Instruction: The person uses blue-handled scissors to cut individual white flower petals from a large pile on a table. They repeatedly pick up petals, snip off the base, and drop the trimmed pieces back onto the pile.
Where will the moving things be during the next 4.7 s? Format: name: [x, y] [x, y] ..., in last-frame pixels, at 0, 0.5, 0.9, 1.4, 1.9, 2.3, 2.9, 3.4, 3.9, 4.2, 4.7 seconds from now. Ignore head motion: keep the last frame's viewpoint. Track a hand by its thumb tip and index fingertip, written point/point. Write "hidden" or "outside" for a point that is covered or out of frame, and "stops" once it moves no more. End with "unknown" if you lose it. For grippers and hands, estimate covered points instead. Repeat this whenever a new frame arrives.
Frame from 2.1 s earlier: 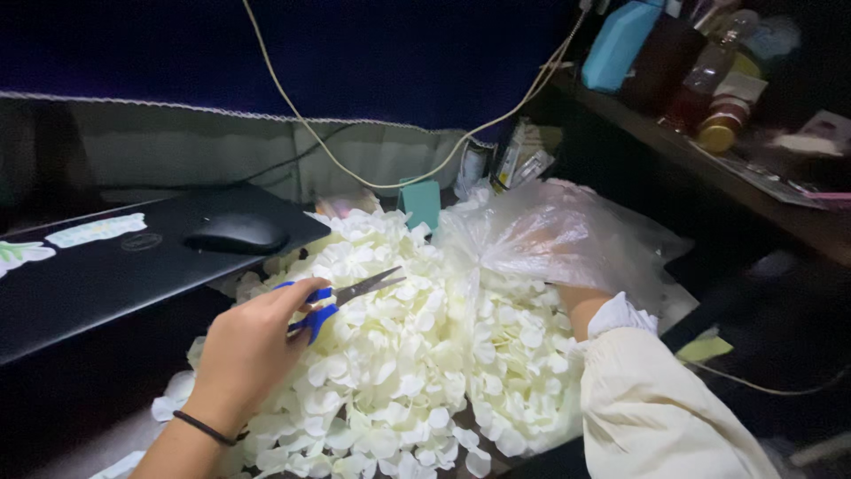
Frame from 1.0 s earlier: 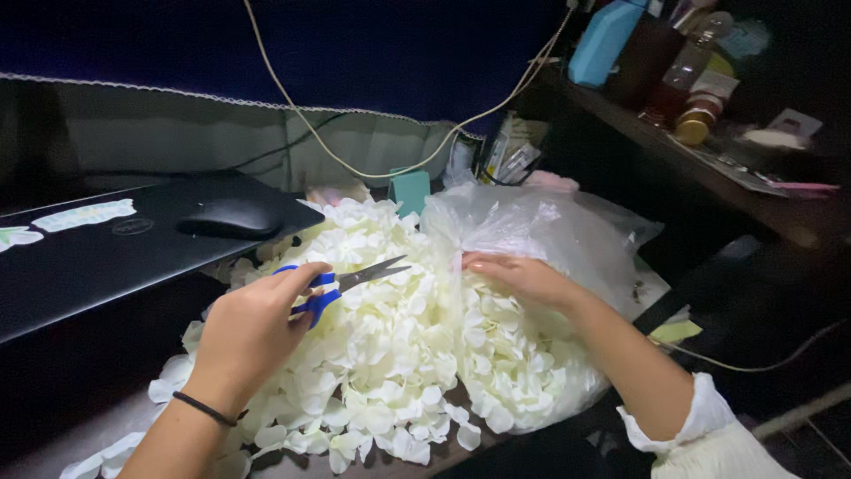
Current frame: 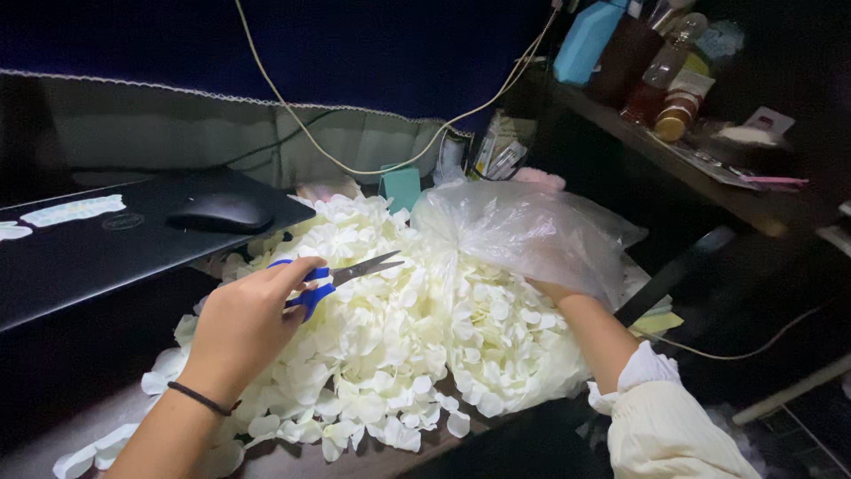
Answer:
blue-handled scissors: [331, 278] [331, 276] [332, 279] [321, 269] [302, 255] [301, 252] [299, 251] [302, 258] [290, 251] stops
handful of white petals: hidden [515, 263] [464, 275] hidden hidden hidden hidden hidden hidden hidden hidden
left hand: [308, 305]/[319, 270] [307, 305]/[318, 268] [311, 305]/[320, 269] [301, 295]/[308, 259] [290, 285]/[291, 242] [290, 287]/[292, 241] [288, 290]/[291, 241] [301, 286]/[300, 235] [302, 275]/[291, 226] [299, 271]/[285, 229] [302, 274]/[286, 240]
right hand: [519, 246]/[534, 225] [497, 257]/[492, 258] [461, 265]/[439, 243] [391, 226]/[374, 198] [390, 284]/[392, 279] [396, 304]/[394, 285] [440, 253]/[449, 255] [418, 292]/[416, 290] [386, 284]/[397, 278] [363, 283]/[370, 259] [329, 262]/[330, 229]

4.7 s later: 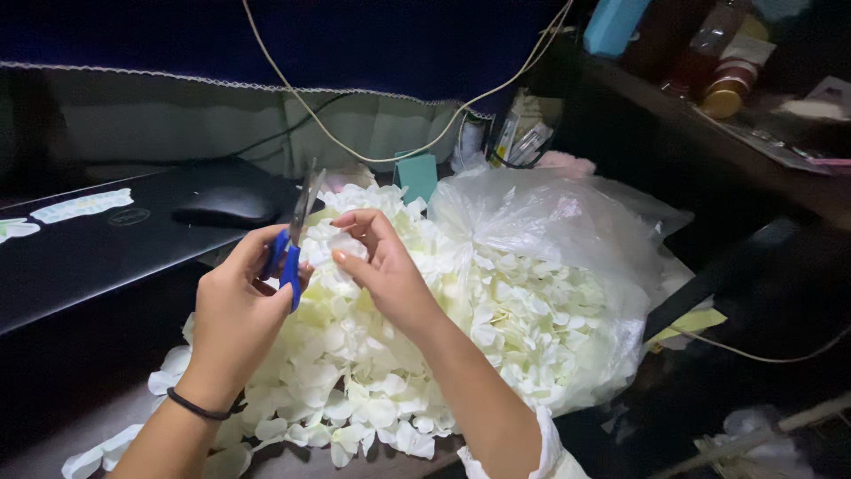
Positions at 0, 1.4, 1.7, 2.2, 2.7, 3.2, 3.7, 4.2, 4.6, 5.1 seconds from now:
blue-handled scissors: [294, 239] [270, 233] [253, 227] [271, 235] [268, 232] [279, 241] [284, 241] [270, 241] [252, 228] [250, 227]
small white flower cluster: [338, 247] [318, 243] [317, 242] [317, 241] [318, 241] [320, 242] [319, 246] stops
left hand: [310, 268]/[293, 233] [307, 263]/[289, 228] [296, 255]/[282, 223] [310, 266]/[295, 233] [307, 262]/[293, 232] [305, 259]/[284, 225] [305, 262]/[286, 227] [304, 261]/[285, 226] [300, 257]/[280, 222] [298, 257]/[277, 218]
right hand: [338, 256]/[339, 221] [336, 259]/[335, 240] [345, 251]/[337, 249] [331, 259]/[339, 237] [327, 257]/[331, 251] [337, 257]/[339, 252] [331, 261]/[328, 260] [330, 259]/[336, 260] [329, 260]/[335, 260] [341, 246]/[337, 225]

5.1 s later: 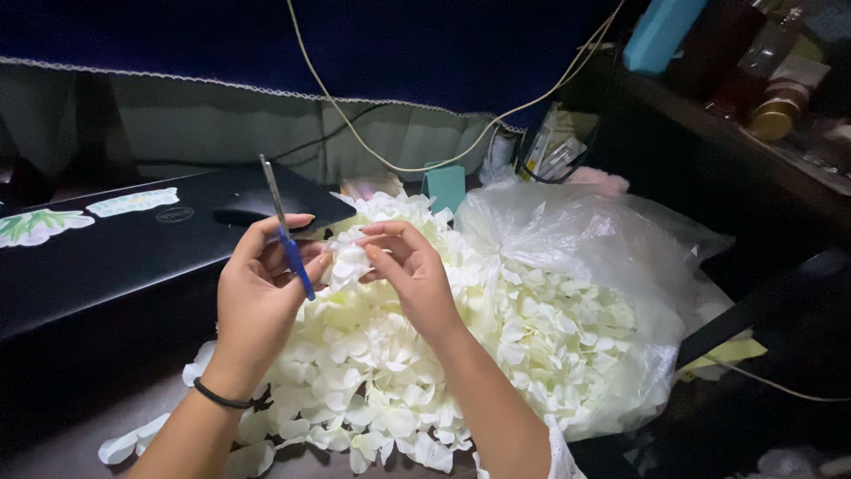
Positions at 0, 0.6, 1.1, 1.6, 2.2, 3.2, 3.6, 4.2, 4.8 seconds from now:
blue-handled scissors: [285, 232] [326, 259] [320, 253] [276, 227] [305, 247] [306, 245] [291, 241] [259, 236] [252, 229]
small white flower cluster: [347, 257] [351, 255] [350, 254] [338, 254] [344, 254] [345, 255] [343, 254] [337, 260] [329, 270]
left hand: [328, 262]/[311, 224] [356, 284]/[333, 234] [339, 273]/[323, 228] [320, 260]/[302, 221] [346, 278]/[325, 229] [341, 273]/[322, 225] [333, 269]/[320, 222] [327, 264]/[305, 217] [315, 258]/[283, 209]
right hand: [369, 253]/[366, 232] [354, 266]/[358, 244] [358, 260]/[363, 241] [363, 256]/[353, 234] [357, 262]/[365, 247] [354, 273]/[358, 244] [349, 274]/[353, 239] [349, 277]/[355, 247] [346, 293]/[326, 271]

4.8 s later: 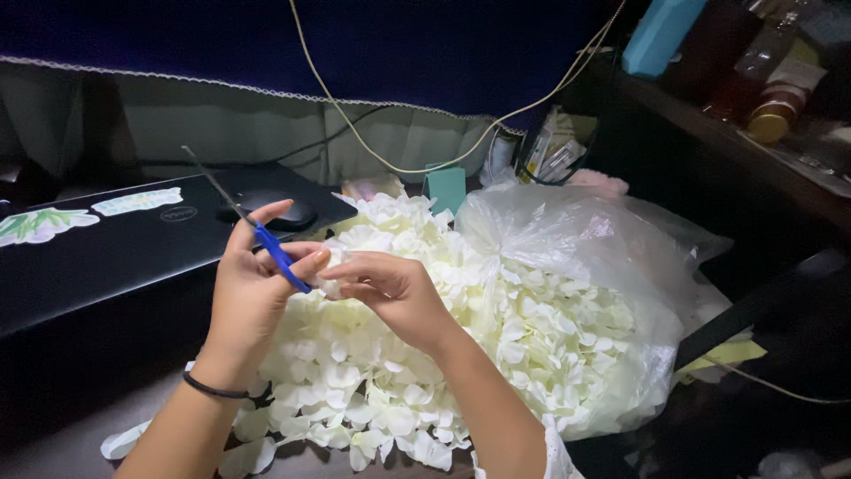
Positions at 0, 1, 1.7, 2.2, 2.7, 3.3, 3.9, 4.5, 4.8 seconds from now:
blue-handled scissors: [257, 228] [340, 262] [341, 266] [337, 268] [330, 263] [332, 269] [334, 270] stops
small white flower cluster: [332, 269] [413, 222] [411, 222] [405, 233] stops
left hand: [319, 257]/[288, 208] [323, 296]/[317, 267] [332, 294]/[333, 281] [329, 291]/[318, 295] [313, 294]/[315, 266] [319, 297]/[323, 283] [320, 297]/[322, 285] [327, 299]/[327, 287] [326, 300]/[329, 287]
right hand: [350, 292]/[329, 270] [402, 237]/[409, 199] [399, 242]/[405, 203] [399, 247]/[393, 214] [397, 246]/[395, 209] [394, 250]/[389, 213] [392, 253]/[384, 212] [394, 249]/[391, 208] [398, 249]/[397, 209]

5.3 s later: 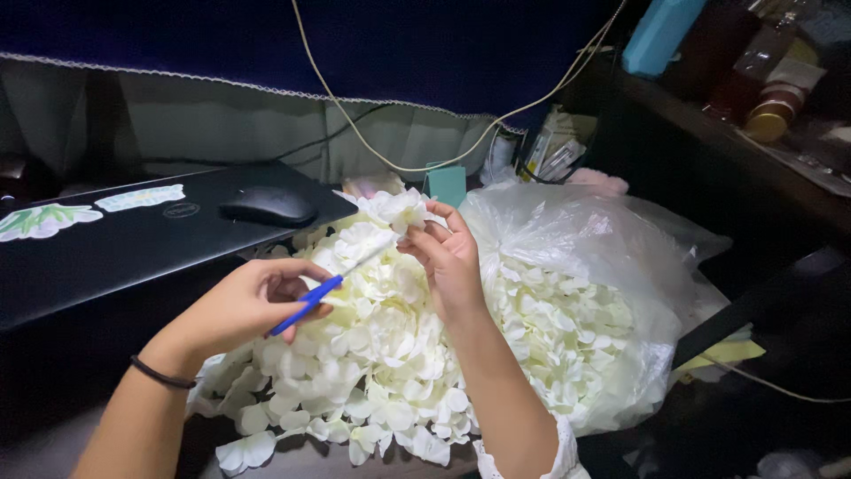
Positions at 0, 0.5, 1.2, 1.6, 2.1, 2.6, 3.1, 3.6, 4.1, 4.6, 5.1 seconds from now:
blue-handled scissors: [335, 281] [329, 241] [311, 232] [290, 228] [305, 228] [353, 254] [349, 269] stops
small white flower cluster: [403, 214] [351, 253] [345, 248] [342, 256] [349, 254] [407, 214] [418, 212] [417, 212] [409, 219] [418, 214] [408, 217]
left hand: [331, 306]/[338, 289] [336, 261]/[319, 229] [340, 263]/[324, 236] [335, 258]/[324, 237] [341, 265]/[324, 237] [354, 321]/[350, 255] [349, 309]/[350, 273] [347, 308]/[353, 284] [346, 300]/[355, 297] [347, 306]/[361, 295] [345, 302]/[362, 294]
right hand: [415, 231]/[422, 207] [357, 263]/[357, 250] [350, 268]/[356, 257] [357, 266]/[357, 267] [357, 272]/[369, 278] [408, 227]/[410, 227] [415, 225]/[422, 224] [415, 228]/[417, 226] [418, 234]/[413, 230] [416, 232]/[417, 229] [407, 232]/[410, 233]

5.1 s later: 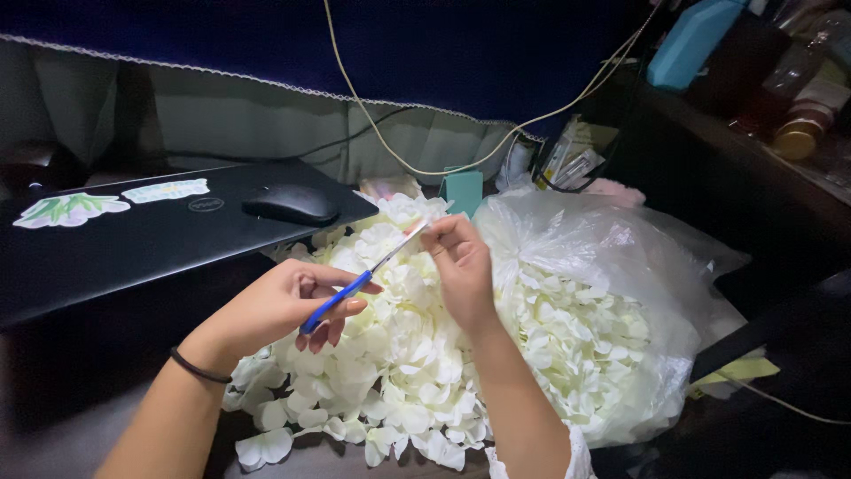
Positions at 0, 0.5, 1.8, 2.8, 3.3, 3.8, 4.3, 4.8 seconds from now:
blue-handled scissors: [367, 275] [363, 275] [280, 204] [324, 228] [351, 243] [325, 228] [330, 231] [342, 241]
small white flower cluster: [425, 221] [432, 217] [398, 248] [371, 250] [371, 260] stops
left hand: [362, 303]/[378, 296] [360, 302]/[372, 296] [321, 232]/[303, 206] [351, 259]/[338, 228] [363, 271]/[350, 235] [353, 260]/[339, 226] [359, 265]/[344, 236] [362, 268]/[347, 233]
right hand: [424, 236]/[427, 236] [430, 231]/[432, 232] [396, 256]/[398, 247] [387, 258]/[381, 256] [381, 266]/[377, 258] stops

